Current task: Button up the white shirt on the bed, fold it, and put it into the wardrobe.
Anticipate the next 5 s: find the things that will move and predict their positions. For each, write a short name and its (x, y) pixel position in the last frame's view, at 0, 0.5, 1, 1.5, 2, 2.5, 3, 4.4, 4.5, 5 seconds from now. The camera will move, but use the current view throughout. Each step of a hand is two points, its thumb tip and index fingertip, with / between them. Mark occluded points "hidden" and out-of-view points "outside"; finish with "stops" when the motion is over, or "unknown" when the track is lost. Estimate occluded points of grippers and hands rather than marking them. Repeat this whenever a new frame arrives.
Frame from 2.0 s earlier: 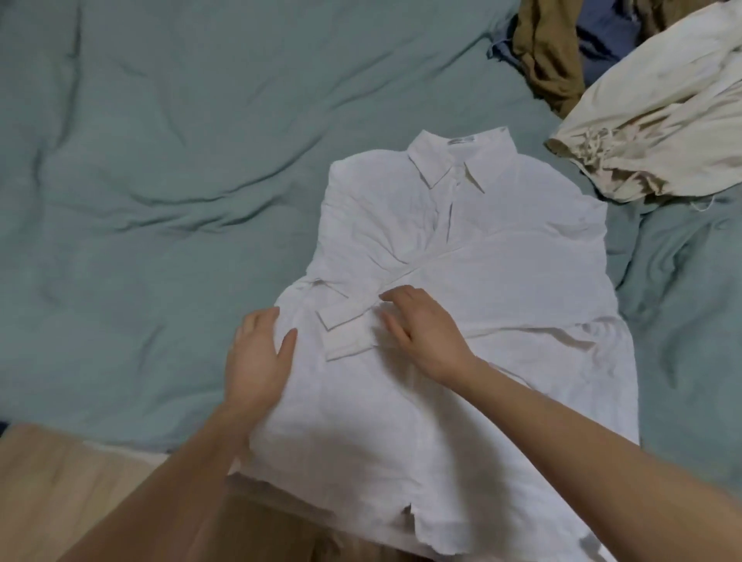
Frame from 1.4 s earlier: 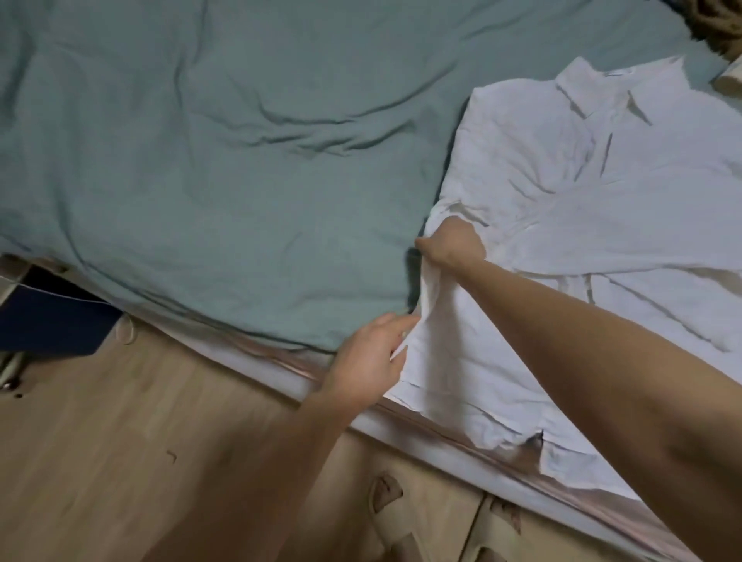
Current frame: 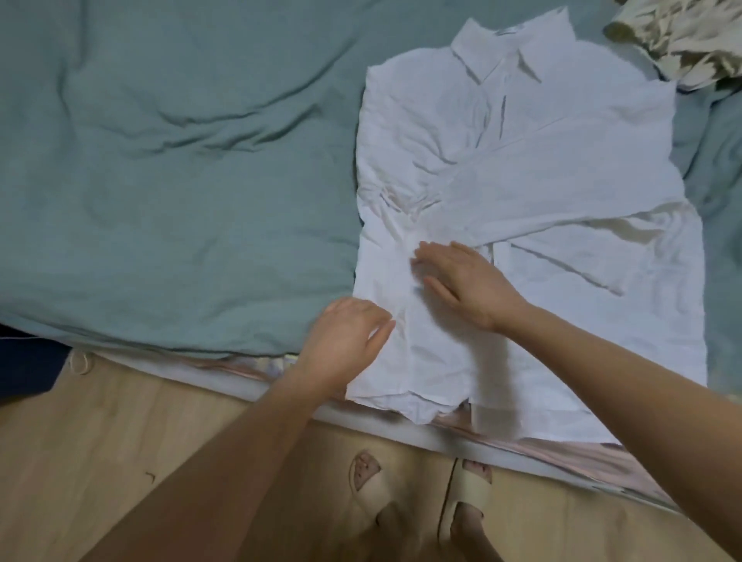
white collared button-up shirt: (516, 226) (502, 232) (523, 222) (518, 227) (514, 237) (497, 243) (494, 233) (551, 89) (550, 71) (502, 106)
left hand: (392, 321)/(387, 324) (606, 357)/(608, 321) (666, 267)/(719, 257) (638, 310)/(627, 273) (495, 358)/(481, 313) (397, 393)/(431, 341) (437, 386)/(426, 378) (482, 54)/(483, 66) outside/(497, 19) outside/(439, 22)
right hand: (427, 275)/(420, 257) (668, 309)/(690, 296) (684, 359)/(686, 332) (631, 379)/(624, 360) (581, 449)/(601, 377) (585, 417)/(553, 383) (514, 362)/(475, 332) (569, 113)/(576, 130) (567, 72)/(575, 89) (560, 16)/(564, 18)

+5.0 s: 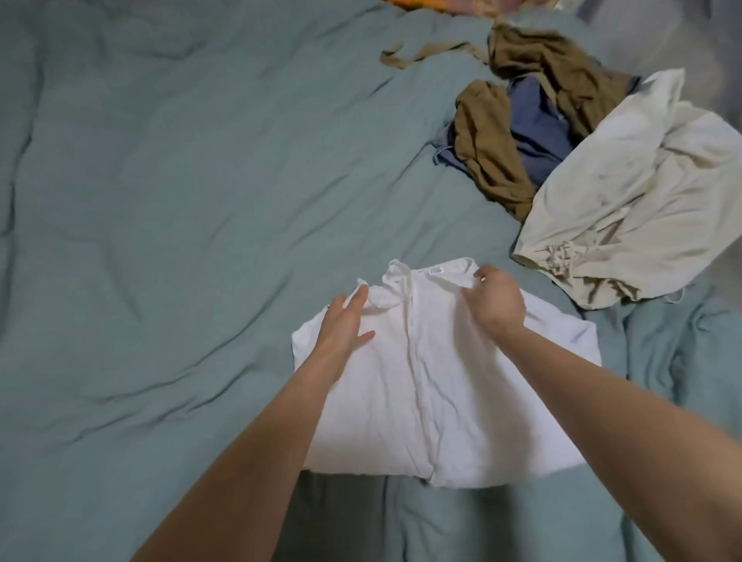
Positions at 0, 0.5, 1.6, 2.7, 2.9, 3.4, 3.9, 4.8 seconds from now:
white collared button-up shirt: (435, 377) (444, 368) (456, 379) (450, 361) (448, 363) (476, 380) (530, 354) (551, 370)
left hand: (365, 284)/(361, 293) (411, 293)/(405, 272) (474, 315)/(463, 287) (319, 346)/(310, 332) (321, 348)/(311, 322) (418, 336)/(424, 328) (568, 361)/(557, 343) (539, 471)/(513, 390)
right hand: (469, 287)/(473, 282) (514, 287)/(517, 280) (519, 324)/(525, 304) (393, 342)/(411, 312) (400, 352)/(421, 323) (493, 300)/(473, 312) (590, 310)/(571, 330) (584, 437)/(556, 384)

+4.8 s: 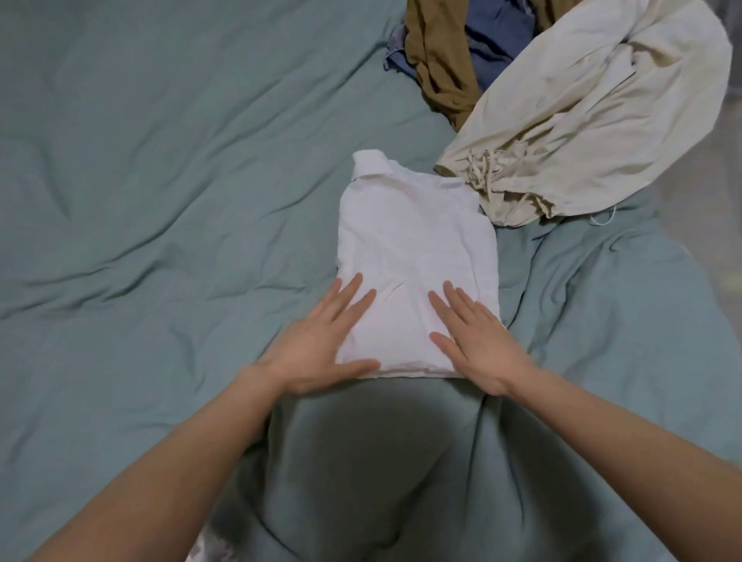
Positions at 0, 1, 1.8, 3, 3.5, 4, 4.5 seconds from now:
white collared button-up shirt: (415, 269) (407, 278) (408, 291) (387, 302) (378, 312) stops
left hand: (377, 358)/(373, 287) (363, 269)/(350, 243) (363, 209)/(357, 227) (319, 279)/(273, 294) (418, 267)/(398, 226) (419, 289)/(401, 244) (321, 274)/(266, 266)
right hand: (432, 333)/(432, 289) (417, 304)/(410, 261) (386, 213)/(405, 207) (451, 245)/(470, 237) (448, 184)/(458, 210) (436, 209)/(441, 184) (427, 255)/(468, 261)

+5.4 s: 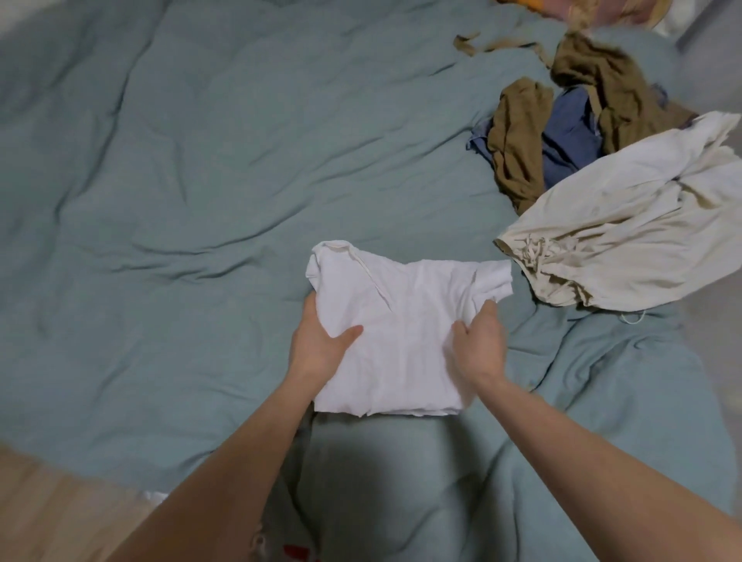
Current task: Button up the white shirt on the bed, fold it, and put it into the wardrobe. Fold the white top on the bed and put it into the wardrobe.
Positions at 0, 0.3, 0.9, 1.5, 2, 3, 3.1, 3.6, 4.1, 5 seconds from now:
white collared button-up shirt: (400, 336) (277, 368) hidden hidden hidden hidden hidden hidden hidden hidden
left hand: (358, 325)/(319, 288) (239, 349)/(177, 318) unknown
right hand: (465, 323)/(479, 310) (344, 327)/(355, 301) unknown

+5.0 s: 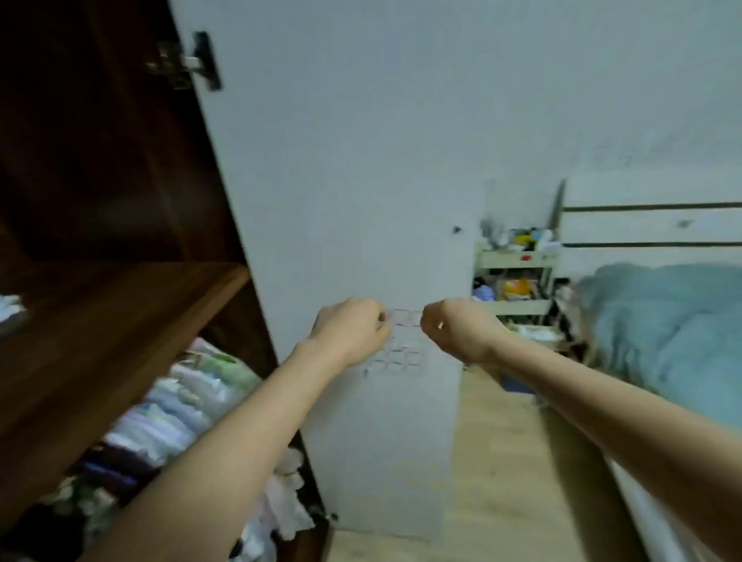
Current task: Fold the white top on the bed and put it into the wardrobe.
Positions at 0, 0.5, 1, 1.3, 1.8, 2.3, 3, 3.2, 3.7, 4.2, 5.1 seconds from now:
left hand: (384, 318)/(382, 325) outside outside unknown
right hand: (427, 321)/(431, 333) outside unknown

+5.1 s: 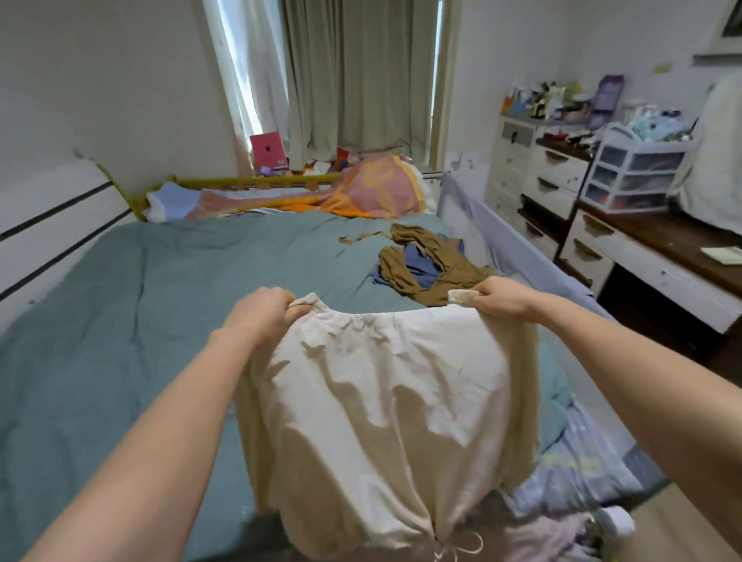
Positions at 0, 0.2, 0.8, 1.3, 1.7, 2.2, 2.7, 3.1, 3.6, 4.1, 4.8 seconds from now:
cream-white drawstring top: (388, 423) (387, 427) (383, 357) (368, 353) (367, 356) (377, 358) (405, 343) (401, 355) (390, 352) (367, 366) (373, 370)
left hand: (309, 302)/(288, 322) (310, 306)/(292, 320) (324, 318)/(327, 323) (360, 343)/(357, 342) (380, 381)/(379, 380) (407, 382)/(404, 379) (470, 352)/(465, 346) (492, 403)/(486, 388) (388, 393)/(386, 389) (380, 418)/(366, 400) (388, 428)/(391, 406)
right hand: (459, 297)/(479, 312) (476, 302)/(477, 310) (416, 304)/(415, 309) (404, 342)/(404, 342) (410, 422)/(415, 398) (465, 394)/(463, 391) (555, 334)/(560, 331) (552, 402)/(554, 394) (432, 380)/(433, 382) (420, 416)/(415, 409) (418, 425)/(399, 403)

